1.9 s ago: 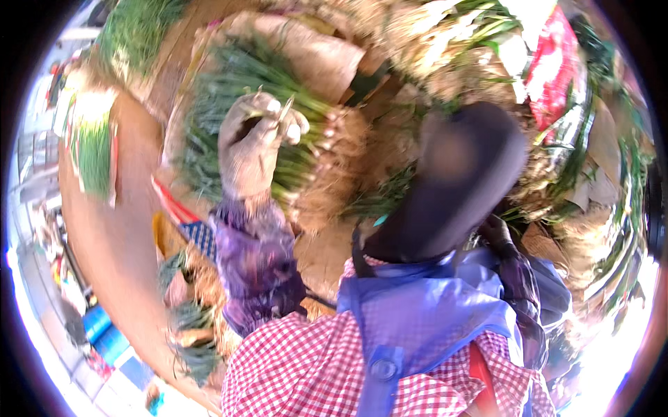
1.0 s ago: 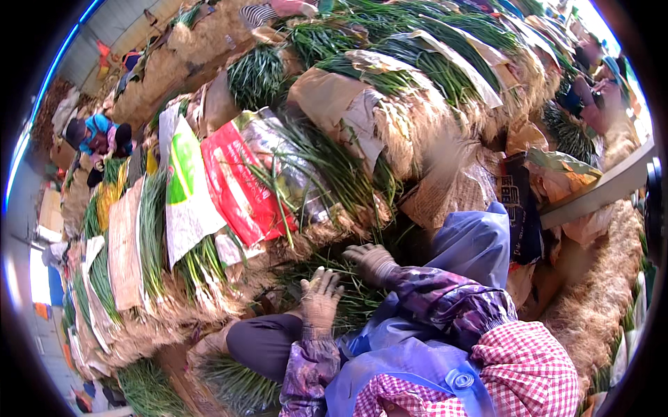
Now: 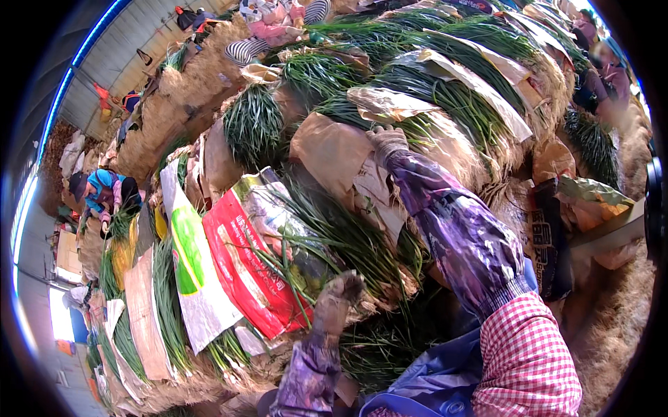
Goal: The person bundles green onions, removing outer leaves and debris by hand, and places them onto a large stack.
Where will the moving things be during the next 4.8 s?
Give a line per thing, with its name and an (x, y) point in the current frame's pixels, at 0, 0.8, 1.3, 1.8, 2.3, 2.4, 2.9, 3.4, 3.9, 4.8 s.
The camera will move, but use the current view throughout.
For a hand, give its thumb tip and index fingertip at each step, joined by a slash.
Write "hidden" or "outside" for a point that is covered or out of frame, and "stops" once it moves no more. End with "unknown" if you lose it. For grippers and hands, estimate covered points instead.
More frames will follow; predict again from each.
tan woven sack wrapper: (329, 151) (328, 147) (327, 150) (207, 249) (214, 320) (210, 316) (219, 323) stops
large bundle of untrimmed green onions: (371, 121) (380, 138) (380, 131) (277, 223) (262, 276) (260, 274) (258, 271) (268, 249) (259, 277) (261, 302)
left hand: (336, 281)/(350, 274) (331, 162)/(326, 159) (311, 143)/(307, 140) (171, 249)/(174, 256) (231, 352)/(220, 347) (231, 351)/(217, 347) (279, 313)/(249, 314) (296, 267)/(258, 269) (263, 313)/(250, 309) (335, 325)/(336, 318)
right hand: (375, 153)/(371, 135) (387, 102)/(389, 97) (421, 51)/(414, 56) (380, 90)/(367, 81) (371, 177)/(364, 175) (365, 193)/(362, 186) (306, 269)/(318, 240) (313, 244)/(328, 224) (338, 260)/(337, 243) (344, 332)/(347, 320)

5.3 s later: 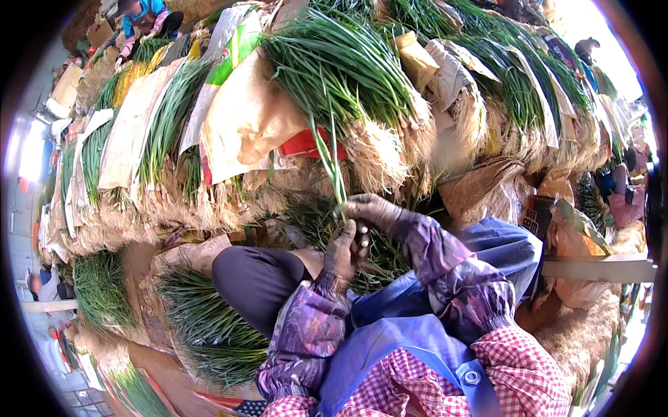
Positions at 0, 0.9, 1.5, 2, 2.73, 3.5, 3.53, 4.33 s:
small bunch of cleaned green onions: (334, 172) (320, 191) (324, 206) (304, 211) (311, 195) (289, 191) (286, 192) (290, 198)
left hand: (350, 222)/(360, 229) (356, 205)/(362, 206) (343, 232)/(353, 234) (327, 251)/(337, 273) (341, 214)/(357, 224) (333, 188)/(344, 189) (333, 192)/(344, 192) (334, 209)/(345, 215)
right hand: (346, 202)/(341, 207) (359, 208)/(357, 203) (385, 173)/(389, 173) (347, 166)/(353, 166) (346, 180)/(335, 191) (350, 211)/(354, 204) (349, 211)/(354, 205) (336, 193)/(336, 198)

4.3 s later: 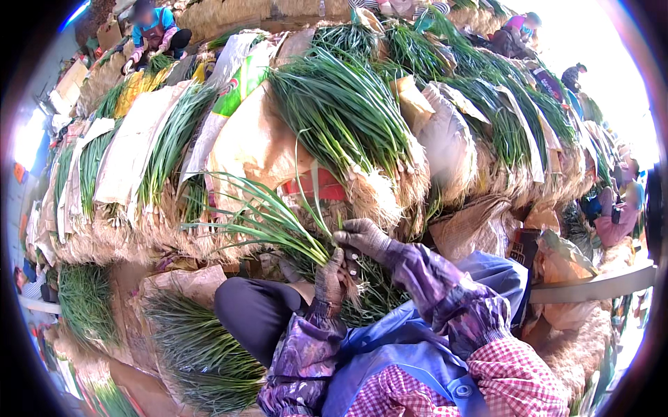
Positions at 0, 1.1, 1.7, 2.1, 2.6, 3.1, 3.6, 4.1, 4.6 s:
left hand: (337, 247)/(347, 253) (337, 236)/(349, 230) (328, 252)/(349, 254) (332, 255)/(346, 264) (326, 245)/(335, 239) (343, 245)/(345, 242) (348, 253)/(343, 252) (334, 251)/(340, 243) (337, 249)/(335, 245)
right hand: (339, 232)/(339, 237) (363, 179)/(369, 173) (334, 212)/(319, 220) (340, 209)/(330, 217) (358, 245)/(368, 237) (352, 250)/(357, 242) (338, 226)/(348, 219) (352, 206)/(360, 195) (355, 215)/(356, 213)

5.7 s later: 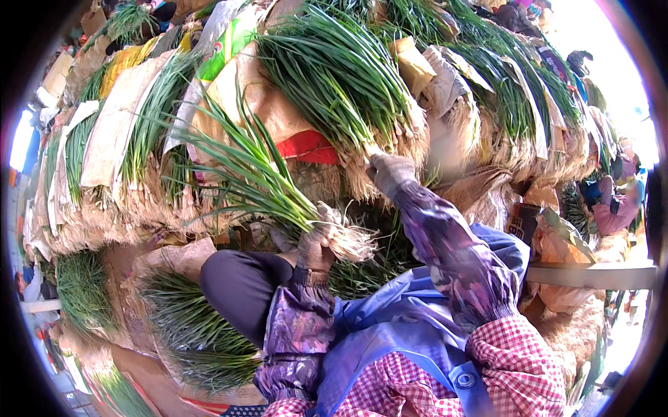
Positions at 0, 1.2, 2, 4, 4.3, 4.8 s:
small bunch of cleaned green onions: (277, 193) (283, 214) (280, 207) (293, 202) (261, 206) (279, 205)
left hand: (327, 220)/(326, 214) (324, 251)/(324, 239) (316, 250)/(329, 231) (330, 233)/(336, 230) (307, 242)/(318, 231) (323, 223)/(332, 221)
right hand: (367, 168)/(377, 166) (368, 147)/(374, 148) (356, 207)/(358, 202) (375, 169)/(370, 170) (359, 178)/(369, 172) (345, 210)/(343, 191)

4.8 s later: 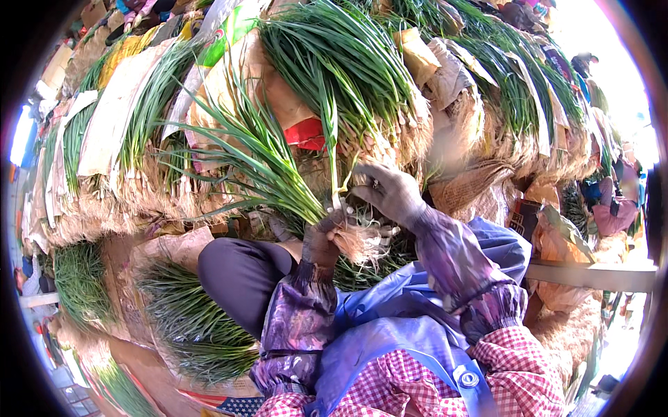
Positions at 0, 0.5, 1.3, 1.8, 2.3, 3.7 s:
small bunch of cleaned green onions: (287, 188) (311, 194) (275, 188) (296, 191) (286, 189) (286, 192)
left hand: (331, 208)/(340, 208) (357, 229)/(350, 220) (324, 237)/(334, 213) (346, 219)/(350, 214) (322, 239)/(330, 231) (322, 229)/(327, 217)
right hand: (355, 197)/(354, 176) (343, 177)/(353, 170) (381, 199)/(387, 195) (372, 206)/(372, 203) (371, 200)/(375, 197) (366, 173)/(367, 165)

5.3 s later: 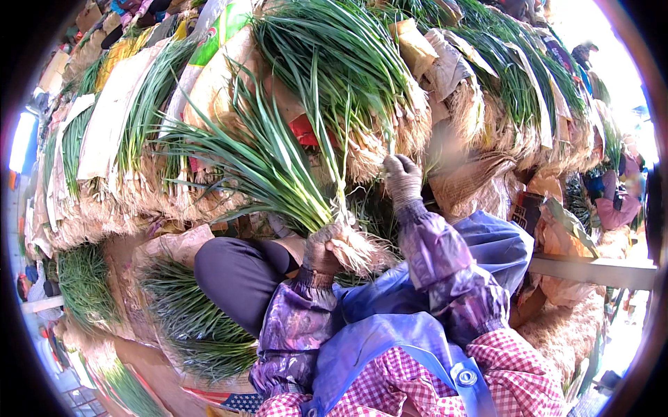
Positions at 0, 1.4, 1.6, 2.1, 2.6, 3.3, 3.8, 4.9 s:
small bunch of cleaned green onions: (292, 191) (291, 189) (277, 185) (282, 186) (270, 187) (290, 182) (271, 181) (276, 181)
left hand: (339, 228)/(349, 222) (341, 232)/(346, 218) (322, 237)/(323, 223) (332, 215)/(345, 214) (318, 236)/(317, 216) (327, 221)/(331, 207) (307, 227)/(315, 208) (312, 227)/(317, 209)
right hand: (386, 158)/(382, 163) (340, 208)/(340, 201) (375, 187)/(375, 186) (351, 177)/(352, 169) (361, 203)/(364, 195) (349, 188)/(346, 182) (359, 207)/(364, 203) (356, 197)/(361, 194)

